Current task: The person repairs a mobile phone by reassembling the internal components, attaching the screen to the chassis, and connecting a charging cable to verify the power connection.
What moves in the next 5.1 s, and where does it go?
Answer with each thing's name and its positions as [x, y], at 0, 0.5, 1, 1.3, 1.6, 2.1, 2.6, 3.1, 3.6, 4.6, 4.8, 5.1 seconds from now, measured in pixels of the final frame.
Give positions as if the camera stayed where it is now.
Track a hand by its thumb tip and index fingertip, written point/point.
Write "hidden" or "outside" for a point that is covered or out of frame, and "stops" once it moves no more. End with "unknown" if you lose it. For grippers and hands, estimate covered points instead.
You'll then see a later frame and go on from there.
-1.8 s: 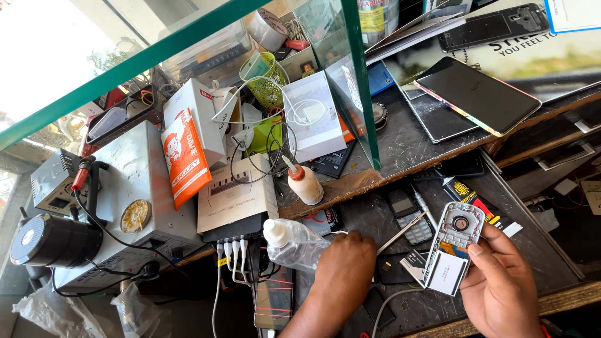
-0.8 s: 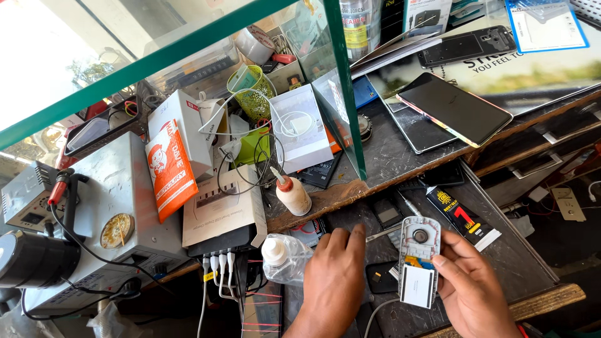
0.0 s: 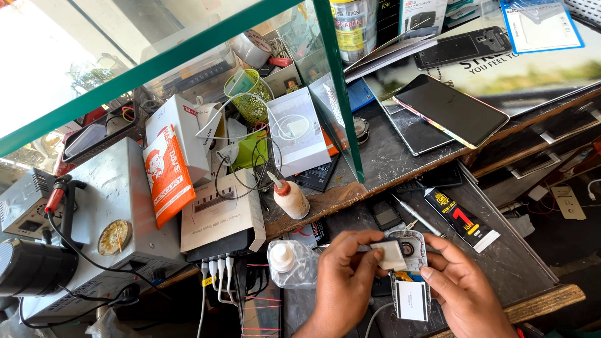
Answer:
white keypad phone chassis with attached screen: [409, 275] [410, 275] [410, 275] [407, 279] [403, 285] [402, 287] [404, 288] [406, 296] [414, 292] stops
small black and white phone inner plate: [387, 255] [402, 267] [399, 264] [400, 269] [400, 270] [398, 268] [399, 268] [404, 276] [415, 275] stops
left hand: [379, 252]/[382, 238] [393, 285]/[394, 283] [391, 287]/[397, 283] [397, 267]/[385, 255] [394, 264]/[386, 259] [386, 256]/[380, 259] [388, 255]/[379, 258] [393, 261]/[384, 240] [412, 276]/[405, 260] [414, 277]/[406, 266] stops
right hand: [427, 270]/[418, 240] [426, 271]/[418, 242] [427, 270]/[421, 243] [422, 275]/[415, 244] [417, 280]/[411, 249] [418, 282]/[409, 249] [419, 282]/[410, 252] [421, 280]/[412, 257] [433, 270]/[422, 255] [424, 273]/[416, 261] stops

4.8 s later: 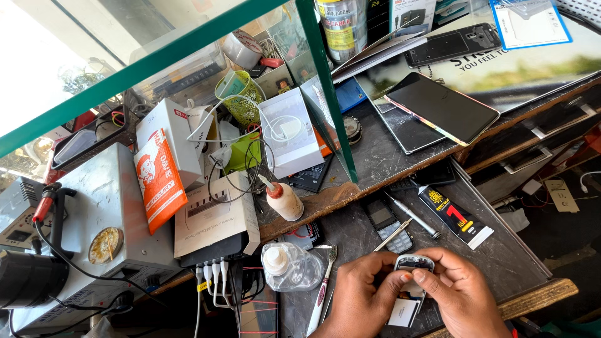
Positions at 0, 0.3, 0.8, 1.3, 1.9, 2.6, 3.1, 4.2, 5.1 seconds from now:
left hand: [408, 275]/[402, 265] [408, 272]/[400, 263] [413, 278]/[399, 271] [412, 278]/[401, 276] [412, 277]/[399, 283] [398, 264]/[398, 265] [409, 275]/[404, 271] [412, 273]/[415, 265] [413, 279]/[405, 270]
right hand: [419, 270]/[410, 259] [421, 274]/[410, 256] [427, 276]/[411, 265] [424, 279]/[413, 269] [422, 279]/[411, 269] [417, 282]/[406, 255] [421, 277]/[409, 266] [424, 287]/[420, 265] [425, 273]/[416, 254]

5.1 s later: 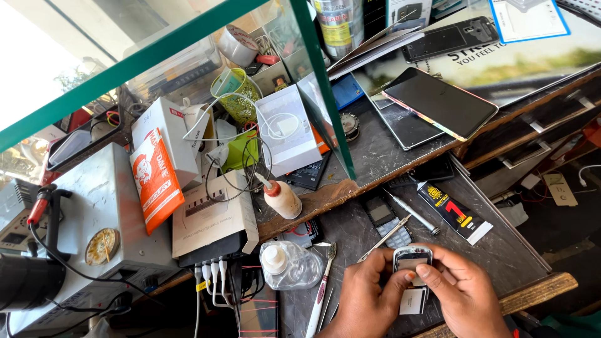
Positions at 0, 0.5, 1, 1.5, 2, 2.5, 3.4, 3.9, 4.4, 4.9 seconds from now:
white keypad phone chassis with attached screen: [411, 281] [413, 276] [416, 270] [418, 272] [405, 280] [401, 284] [402, 283] [401, 282] [399, 282] [395, 285]
small black and white phone inner plate: [412, 266] [415, 267] [418, 262] [420, 264] [407, 262] [399, 267] [400, 266] [396, 270] [392, 268] [392, 267]
left hand: [411, 274]/[403, 265] [410, 273]/[398, 269] [411, 275]/[399, 268] [408, 274]/[398, 270] [394, 259]/[396, 247] [398, 260]/[400, 247] [401, 266]/[389, 237] [401, 270]/[381, 253] [388, 262]/[377, 252] [388, 264]/[382, 253]
right hand: [423, 267]/[414, 249] [417, 270]/[414, 262] [425, 264]/[415, 256] [423, 268]/[416, 260] [418, 274]/[411, 251] [415, 282]/[406, 254] [414, 283]/[409, 253] [414, 282]/[408, 250] [414, 287]/[409, 246] [411, 289]/[408, 252]

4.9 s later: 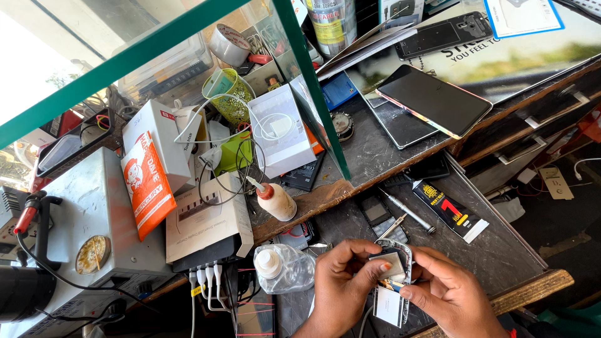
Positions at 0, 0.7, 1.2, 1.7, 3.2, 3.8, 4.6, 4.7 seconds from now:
small black and white phone inner plate: [388, 267] [387, 268] [385, 266] [387, 270] [377, 277] [378, 280] [386, 282] [386, 280]
left hand: [385, 264]/[378, 252] [388, 269]/[376, 259] [380, 261]/[371, 253] [381, 264]/[376, 256] [386, 283]/[385, 280] [386, 272]/[381, 260] [395, 274]/[384, 270] [393, 272]/[383, 267]

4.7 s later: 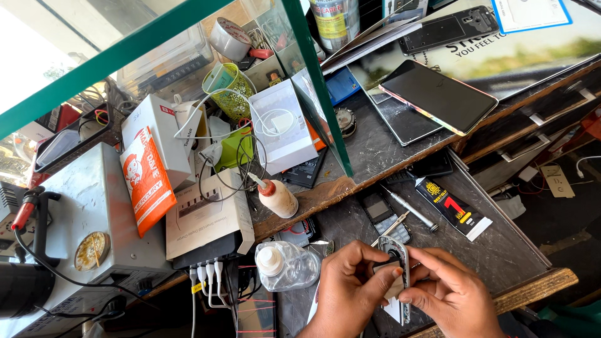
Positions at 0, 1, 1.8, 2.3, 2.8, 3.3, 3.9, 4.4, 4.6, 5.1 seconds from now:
white keypad phone chassis with attached screen: [395, 280] [394, 284] [395, 280] [394, 281] [396, 283] [402, 282] [405, 281] [410, 279] [411, 280] [404, 279]
small black and white phone inner plate: [389, 278] [388, 275] [390, 266] [391, 267] [394, 268] [403, 274] [406, 273] [412, 273] [411, 271] [405, 269]
left hand: [396, 270]/[386, 265] [393, 270]/[381, 260] [385, 261]/[386, 248] [386, 261]/[383, 251] [390, 261]/[375, 236] [396, 270]/[391, 255] [402, 269]/[393, 256] [409, 275]/[398, 267] [409, 274]/[400, 266] [397, 265]/[393, 256]
right hand: [408, 291]/[410, 249] [412, 293]/[413, 251] [413, 281]/[408, 245] [412, 285]/[408, 249] [413, 286]/[405, 251] [418, 276]/[405, 264] [414, 272]/[404, 264] [417, 271]/[410, 263] [416, 269]/[409, 261] [410, 272]/[407, 259]

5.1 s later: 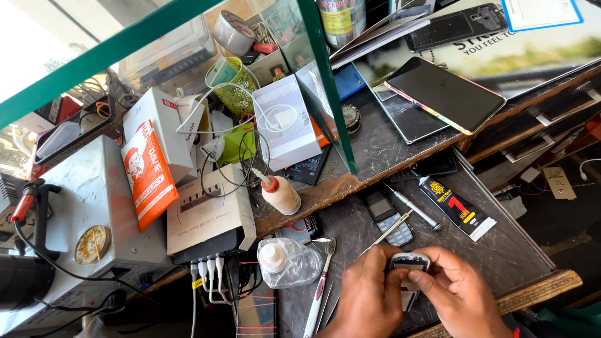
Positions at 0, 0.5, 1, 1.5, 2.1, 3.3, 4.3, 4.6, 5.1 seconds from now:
white keypad phone chassis with attached screen: [408, 281] [409, 280] [407, 285] [407, 286] [412, 273] [409, 275] [442, 265] [475, 230] [465, 244]
small black and white phone inner plate: [408, 270] [411, 263] [408, 265] [407, 274] [415, 253] hidden hidden hidden hidden
left hand: [401, 267]/[397, 258] [403, 269]/[401, 246] [402, 271]/[398, 253] [401, 270]/[394, 271] [401, 267]/[394, 238] [407, 263]/[398, 255] [407, 267]/[408, 256] [398, 270]/[379, 252] [419, 293]/[391, 257]
right hand: [413, 274]/[409, 261] [419, 264]/[408, 248] [413, 272]/[404, 253] [415, 270]/[405, 266] [434, 245]/[417, 237] [423, 253]/[406, 235] [434, 250]/[428, 207] [484, 210]/[470, 175] [474, 220]/[456, 189]

